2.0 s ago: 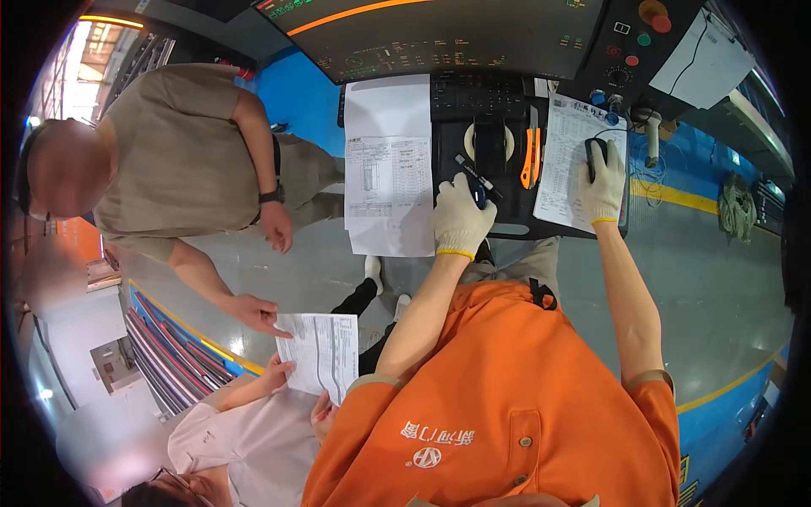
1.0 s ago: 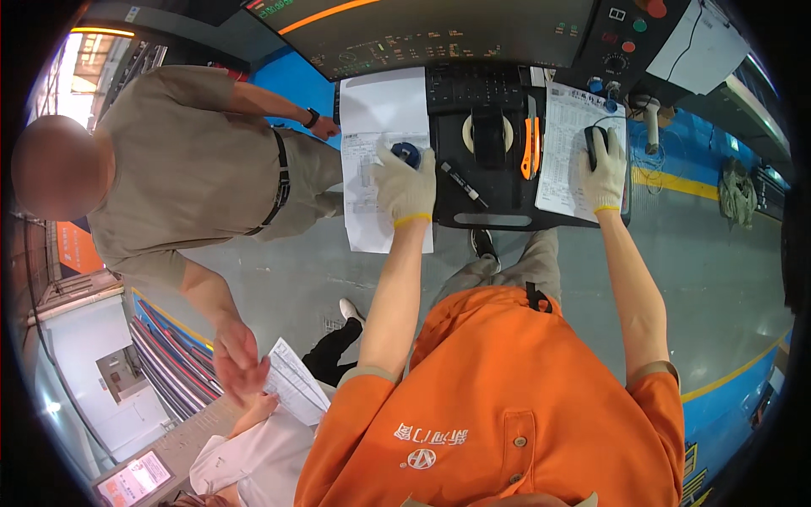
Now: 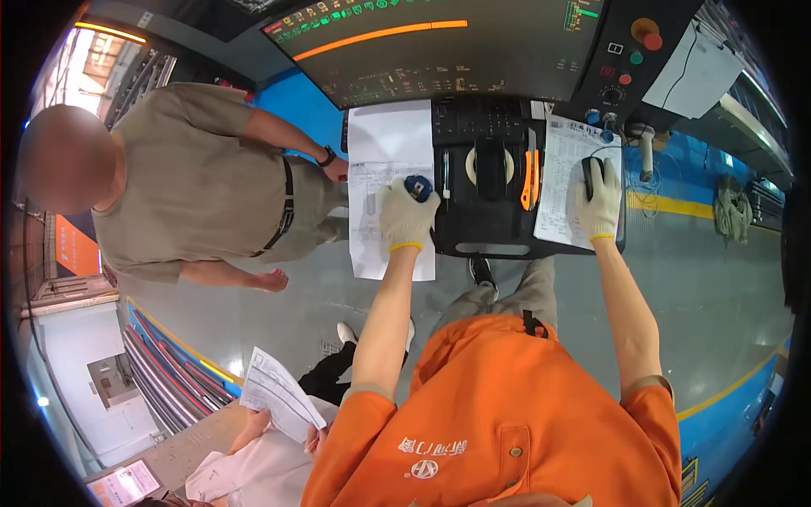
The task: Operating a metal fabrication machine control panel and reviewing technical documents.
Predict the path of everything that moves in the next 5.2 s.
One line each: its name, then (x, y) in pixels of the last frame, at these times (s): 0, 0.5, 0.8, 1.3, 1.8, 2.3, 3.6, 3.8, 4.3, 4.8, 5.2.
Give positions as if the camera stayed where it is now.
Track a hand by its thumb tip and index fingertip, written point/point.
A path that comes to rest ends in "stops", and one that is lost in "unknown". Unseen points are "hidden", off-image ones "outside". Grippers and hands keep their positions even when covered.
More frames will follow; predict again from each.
blue tape measure: (418, 189) (434, 181) stops
left hand: (434, 192)/(410, 190) (398, 181)/(385, 178) stops

